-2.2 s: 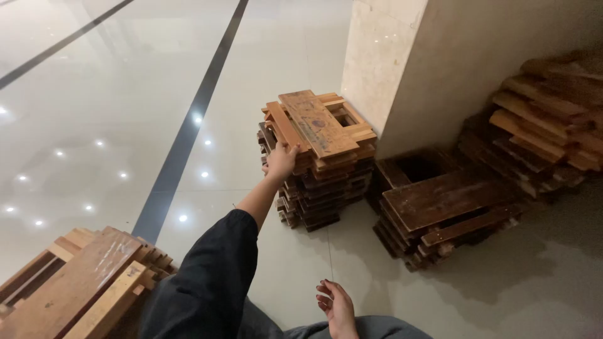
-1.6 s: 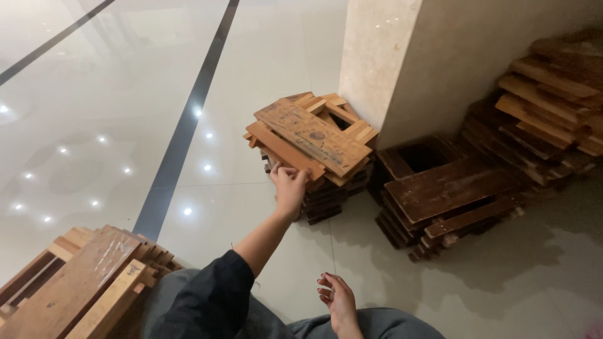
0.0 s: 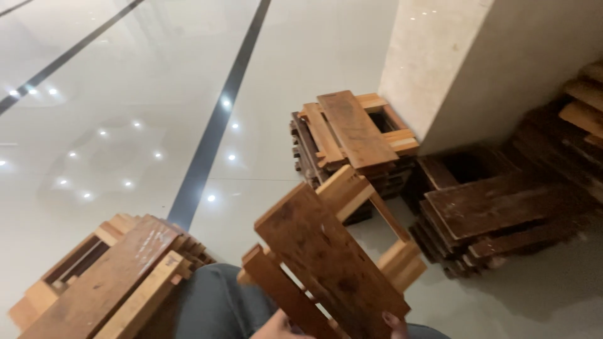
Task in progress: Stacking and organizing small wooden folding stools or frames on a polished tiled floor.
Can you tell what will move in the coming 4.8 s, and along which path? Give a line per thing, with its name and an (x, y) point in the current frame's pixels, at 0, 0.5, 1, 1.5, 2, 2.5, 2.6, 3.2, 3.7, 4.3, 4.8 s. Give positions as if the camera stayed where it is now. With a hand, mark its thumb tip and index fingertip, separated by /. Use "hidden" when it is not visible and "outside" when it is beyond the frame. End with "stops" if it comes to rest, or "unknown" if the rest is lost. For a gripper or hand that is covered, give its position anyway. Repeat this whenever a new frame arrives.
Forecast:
light wooden folding stool with dark stains: hidden (287, 263) (106, 289) (81, 316) (91, 320) (118, 271) stops
plain light wooden folding stool: (356, 130) (356, 130) (356, 130) (356, 130) (356, 130) (356, 130) (356, 130) (371, 130) (376, 137) (382, 151) (382, 153)

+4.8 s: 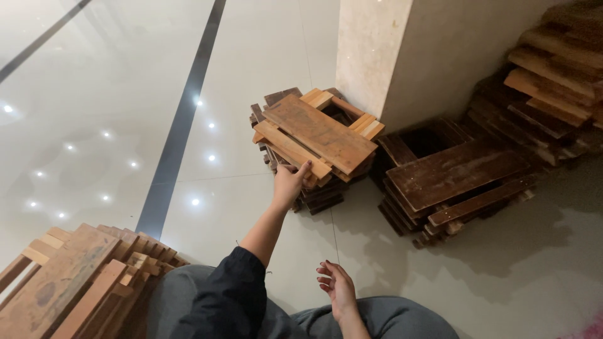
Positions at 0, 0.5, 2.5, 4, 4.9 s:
plain light wooden folding stool: (319, 134) (321, 150) (45, 324) (88, 277) (88, 277)
dark wooden folding stool with white writing: (285, 99) (285, 99) (285, 99) (285, 99) (308, 147)
left hand: (309, 162)/(298, 173) (309, 181)/(313, 189) (119, 311)/(112, 313) (251, 214)/(245, 199) (282, 213)/(279, 211)
right hand: (330, 264)/(323, 265) (331, 263)/(325, 264) (376, 266)/(369, 268) (336, 235)/(326, 233) (334, 190)/(328, 197)

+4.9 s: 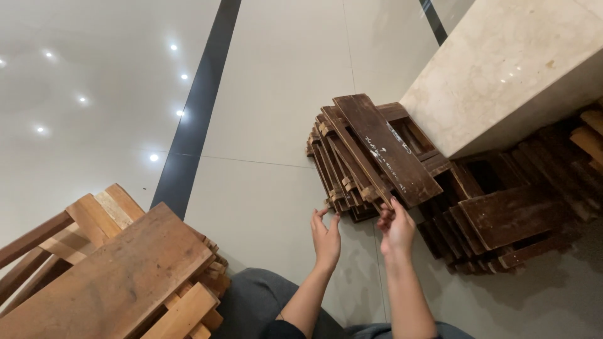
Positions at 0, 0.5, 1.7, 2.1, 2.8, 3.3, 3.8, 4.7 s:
dark wooden folding stool with white writing: (386, 151) (389, 169) (442, 237) (443, 245) (449, 245) (556, 264) (528, 211) (514, 216)
left hand: (335, 214)/(326, 209) (333, 214)/(335, 208) (314, 208)/(360, 205) (333, 242)/(346, 237) (365, 273)/(360, 231) (356, 246)/(362, 243) (341, 241)/(349, 242) (341, 239)/(346, 240)
right hand: (395, 201)/(386, 206) (411, 232)/(407, 234) (497, 334)/(483, 318) outside/(499, 318) (450, 300)/(444, 313) outside (582, 239)/(570, 237) (566, 236)/(562, 259)

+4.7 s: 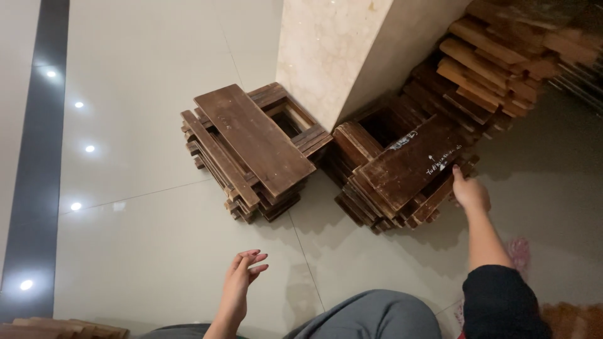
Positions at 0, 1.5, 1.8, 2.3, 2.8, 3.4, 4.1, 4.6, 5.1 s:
dark wooden folding stool with white writing: (413, 163) (417, 146) stops
plain dark wooden folding stool: (254, 139) (254, 139) (254, 139) (254, 139) (254, 139) (254, 139) (257, 162) (263, 222) (266, 224)
stack of wooden folding stools: (240, 174) (240, 174) (240, 174) (240, 174) (240, 174) (217, 160) (239, 190) (253, 246) (261, 250)
left hand: (249, 255)/(258, 253) (256, 249)/(262, 245) (250, 245)/(250, 239) (233, 241)/(239, 237) (226, 236)/(231, 231) (218, 220)/(224, 216) (208, 229)/(197, 224) (195, 240)/(163, 242) (200, 230)/(173, 223)
right hand: (455, 168)/(460, 188) (378, 154)/(390, 140) (241, 176)/(243, 159) (243, 184)/(255, 165) (251, 215)/(255, 210) (219, 226)/(223, 223) (251, 242)/(255, 241) (282, 294)/(295, 297) (334, 290)/(334, 276)

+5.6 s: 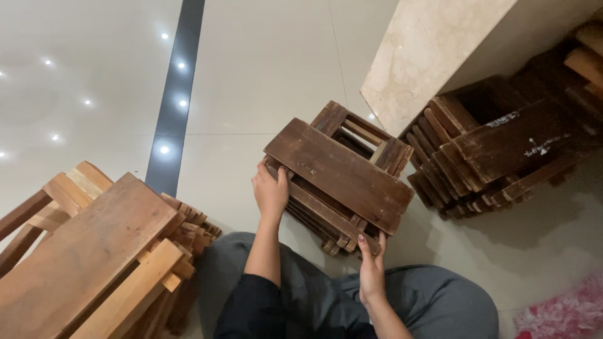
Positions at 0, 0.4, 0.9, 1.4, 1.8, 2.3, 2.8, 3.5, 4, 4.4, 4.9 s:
plain dark wooden folding stool: (338, 175) (343, 174) (339, 170) (342, 171) (354, 185) (355, 185) (354, 182) (356, 177) (355, 182) (372, 181) (414, 219)
stack of wooden folding stools: (328, 200) (330, 201) (328, 197) (336, 200) (336, 190) stops
left hand: (282, 168)/(266, 159) (243, 170)/(252, 163) (258, 164)/(270, 167) (260, 190)/(267, 195) (250, 170)/(248, 174) (282, 178)/(279, 172) (276, 179)/(272, 170) (286, 185)/(275, 171) (293, 188)/(280, 168) (294, 188)/(287, 165) (307, 183)/(304, 175)
right hand: (366, 239)/(382, 234) (380, 248)/(360, 246) (367, 245)/(359, 238) (422, 234)/(413, 227) (452, 239)/(443, 230) (426, 235)/(421, 241) (434, 231)/(429, 239) (414, 230)/(410, 225) (375, 227)/(367, 218) (396, 235)/(383, 223) (427, 271)/(416, 255)

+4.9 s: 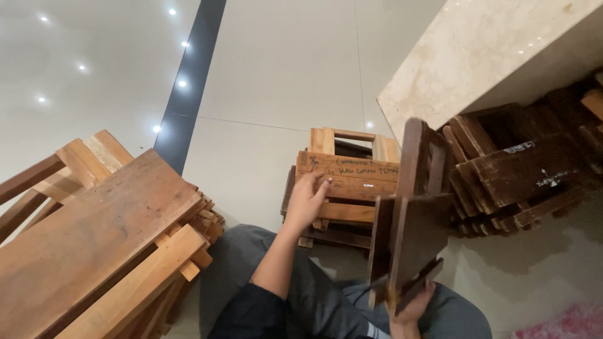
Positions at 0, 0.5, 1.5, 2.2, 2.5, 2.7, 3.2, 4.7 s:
plain dark wooden folding stool: (419, 231) (459, 208) (546, 160) (543, 167) (557, 161) stops
left hand: (327, 182)/(323, 173) (325, 185)/(312, 170) (323, 184)/(307, 163) (322, 185)/(307, 163) (323, 184)/(310, 161) (325, 185)/(311, 161) (326, 186)/(311, 163) (322, 173)/(300, 157)

